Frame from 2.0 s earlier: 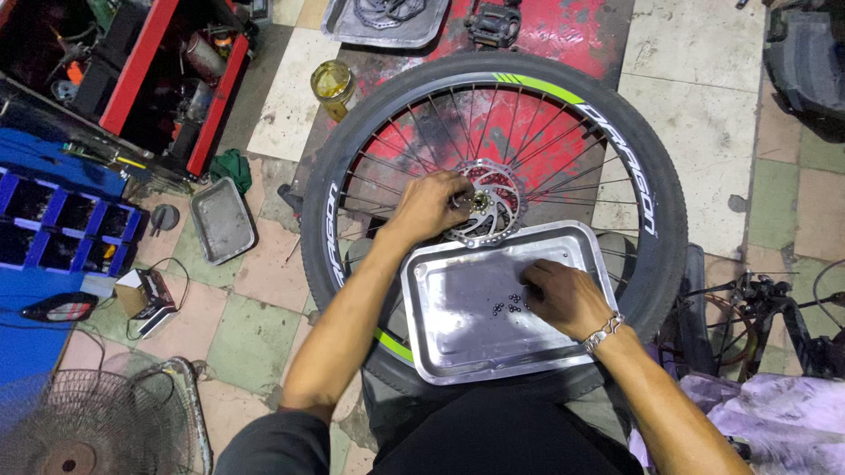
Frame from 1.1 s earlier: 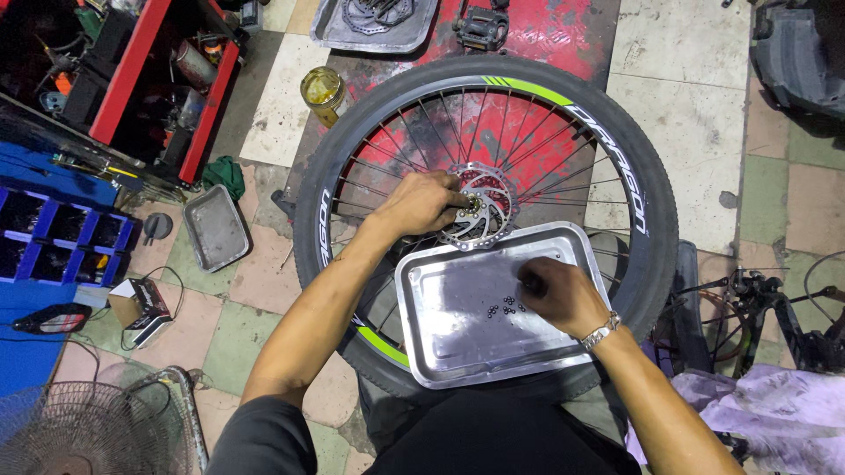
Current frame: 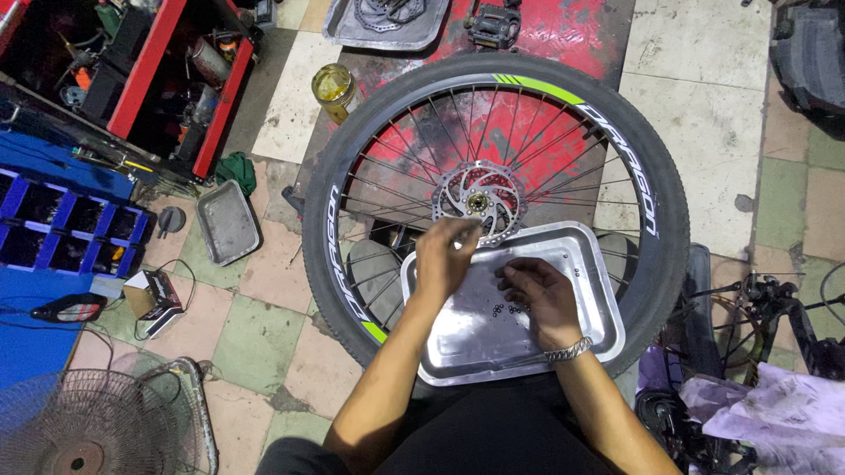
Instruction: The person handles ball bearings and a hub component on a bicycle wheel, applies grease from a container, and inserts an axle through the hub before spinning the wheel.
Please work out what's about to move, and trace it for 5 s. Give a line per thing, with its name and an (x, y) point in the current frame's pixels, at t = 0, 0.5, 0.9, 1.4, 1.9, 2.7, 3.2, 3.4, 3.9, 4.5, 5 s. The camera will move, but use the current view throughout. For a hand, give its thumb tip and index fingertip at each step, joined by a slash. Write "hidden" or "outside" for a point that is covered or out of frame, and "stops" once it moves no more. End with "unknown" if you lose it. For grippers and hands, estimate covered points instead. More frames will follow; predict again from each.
left hand: (478, 233)/(477, 222) (481, 209)/(484, 197) (480, 205)/(484, 196) (478, 210)/(483, 198) (476, 209)/(480, 189) (493, 323)/(495, 302) (489, 320)/(488, 315) (488, 320)/(490, 312) (470, 263)/(466, 246) (471, 208)/(466, 204) (464, 242)/(463, 232)
right hand: (512, 273)/(508, 267) (511, 278)/(510, 270) (510, 279)/(510, 269) (511, 279)/(511, 270) (513, 278)/(512, 270) (507, 316)/(508, 301) (502, 317)/(506, 306) (503, 319)/(509, 310) (501, 316)/(508, 311) (501, 315)/(508, 311) (508, 298)/(513, 292)

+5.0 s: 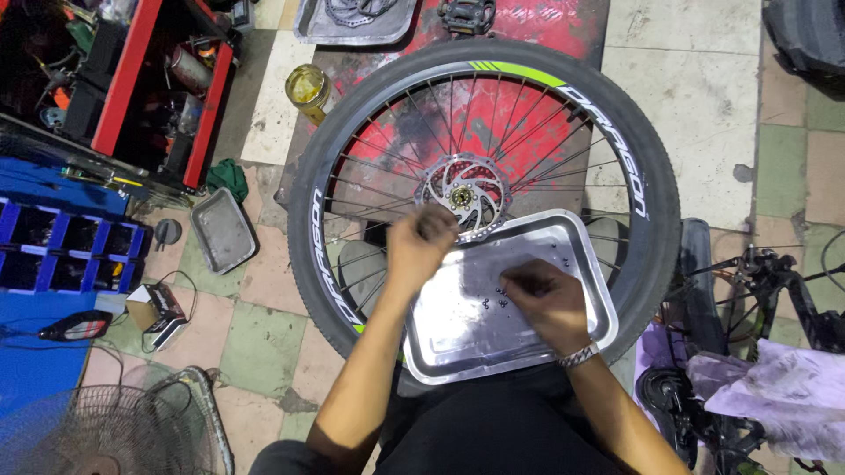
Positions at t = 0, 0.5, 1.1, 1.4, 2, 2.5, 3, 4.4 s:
left hand: (454, 231)/(452, 221) (485, 269)/(483, 253) (463, 199)/(460, 191) (463, 194)/(451, 183) (461, 243)/(458, 230) (486, 307)/(490, 298) (469, 261)/(470, 250) (454, 175)/(458, 164)
right hand: (503, 284)/(507, 277) (506, 261)/(498, 263) (508, 268)/(497, 266) (511, 268)/(502, 266) (532, 278)/(534, 269) (505, 302)/(513, 290) (509, 297)/(516, 284) (508, 296)/(514, 280)

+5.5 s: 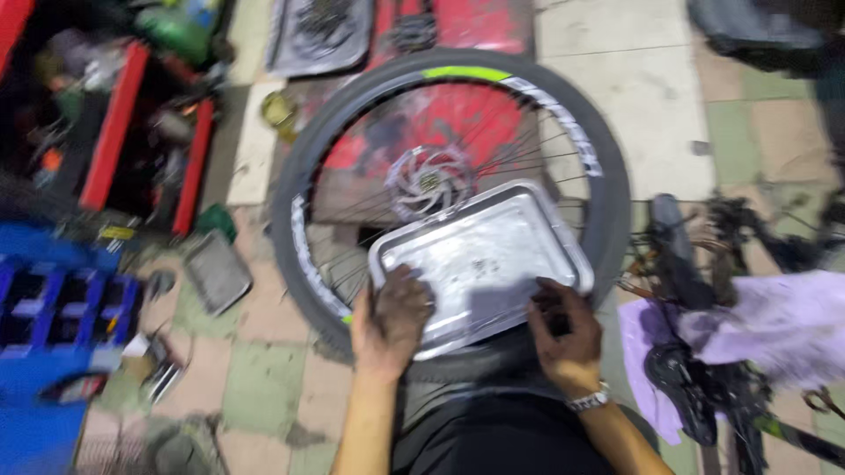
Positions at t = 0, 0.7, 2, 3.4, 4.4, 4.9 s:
open jar of yellow grease: (280, 113) (280, 113) (280, 113) (280, 113) (250, 118) (316, 250)
small black cylindrical hub component: hidden hidden hidden (372, 180) (468, 243) (440, 268)
left hand: (364, 286)/(405, 269) (376, 294)/(411, 285) (334, 36)/(325, 41) (376, 179)/(356, 150) (281, 124)/(219, 125) (347, 267)/(273, 239)
right hand: (533, 306)/(541, 280) (521, 328)/(525, 301) (354, 95)/(355, 79) (414, 161)/(411, 172) (482, 238)/(467, 231) (456, 261)/(445, 261)

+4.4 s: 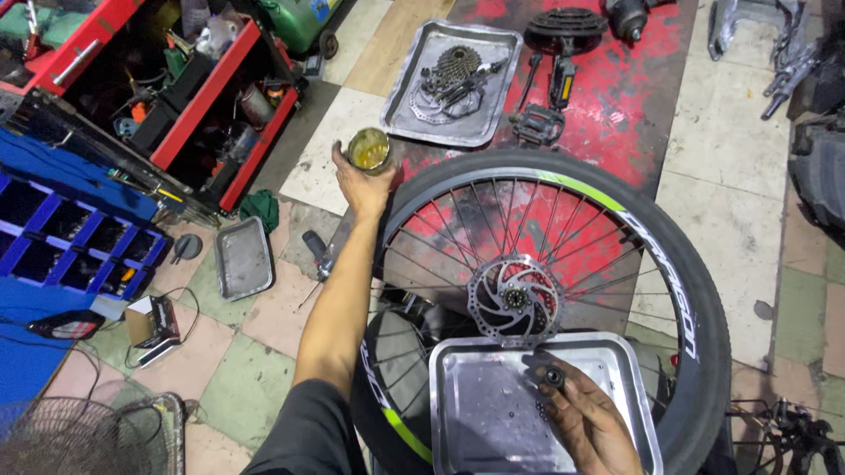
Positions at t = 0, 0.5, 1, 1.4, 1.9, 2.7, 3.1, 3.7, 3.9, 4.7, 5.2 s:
open jar of yellow grease: (370, 152) (397, 329) (387, 329) (396, 328) stops
small black cylindrical hub component: (551, 377) (518, 400) (503, 413) (505, 415) (507, 416) (514, 411) (514, 408) (537, 419) (538, 421) (539, 418) (546, 421)
left hand: (396, 167)/(336, 146) (419, 355)/(359, 302) (400, 374)/(378, 326) (395, 367)/(394, 316) (396, 370)/(391, 317) (402, 376)/(383, 316) (445, 437)/(451, 392) (487, 442)/(518, 409) (491, 439)/(519, 410) (522, 466)/(540, 418) (512, 450)/(520, 427)
right hand: (571, 384)/(551, 361) (541, 405)/(524, 392) (523, 417)/(505, 402) (523, 421)/(506, 402) (527, 423)/(509, 403) (533, 415)/(513, 400) (536, 419)/(520, 395) (552, 436)/(547, 410) (553, 437)/(548, 410) (562, 434)/(549, 408) (575, 435)/(558, 410)

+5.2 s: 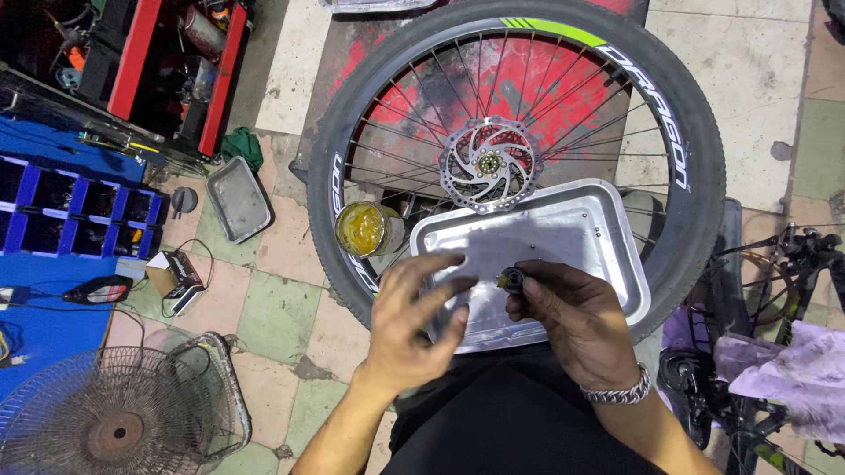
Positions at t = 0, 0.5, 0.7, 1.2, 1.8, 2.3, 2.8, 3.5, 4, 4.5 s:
left hand: (470, 308)/(473, 285) (491, 318)/(497, 268) (492, 319)/(499, 270) (474, 322)/(493, 280) (482, 322)/(500, 274) (480, 314)/(492, 285) (490, 323)/(498, 279) (481, 323)/(504, 274) (476, 318)/(500, 284) (483, 324)/(503, 281)

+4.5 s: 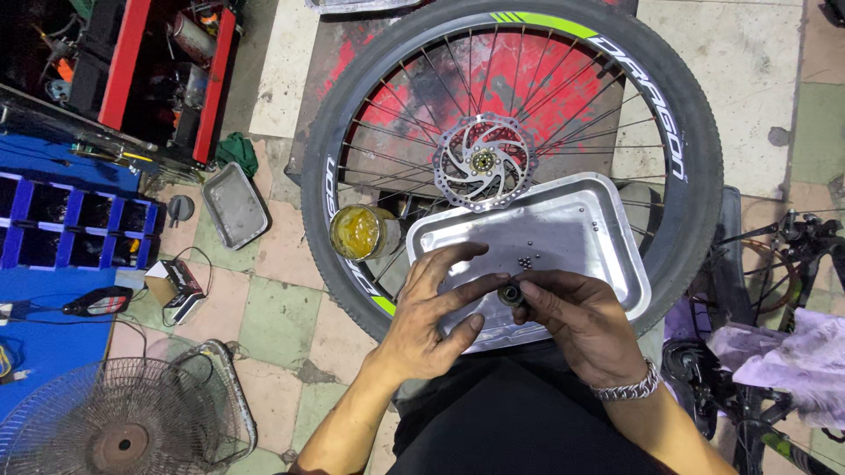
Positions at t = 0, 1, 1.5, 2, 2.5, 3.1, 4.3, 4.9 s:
small black cylindrical hub component: (510, 293) (500, 284) (500, 296) (510, 285) (516, 282) (514, 281) (481, 291) (482, 292)
left hand: (479, 323)/(498, 279) (501, 302)/(468, 243) (487, 318)/(472, 246) (491, 346)/(493, 268) (475, 321)/(502, 276) (485, 323)/(501, 273) (375, 273)/(350, 227) (378, 270)/(353, 222)
right hand: (538, 290)/(521, 278) (527, 289)/(516, 267) (519, 299)/(508, 272) (530, 290)/(521, 265) (534, 286)/(527, 268) (534, 288)/(529, 265) (498, 296)/(491, 275) (497, 297)/(491, 274)

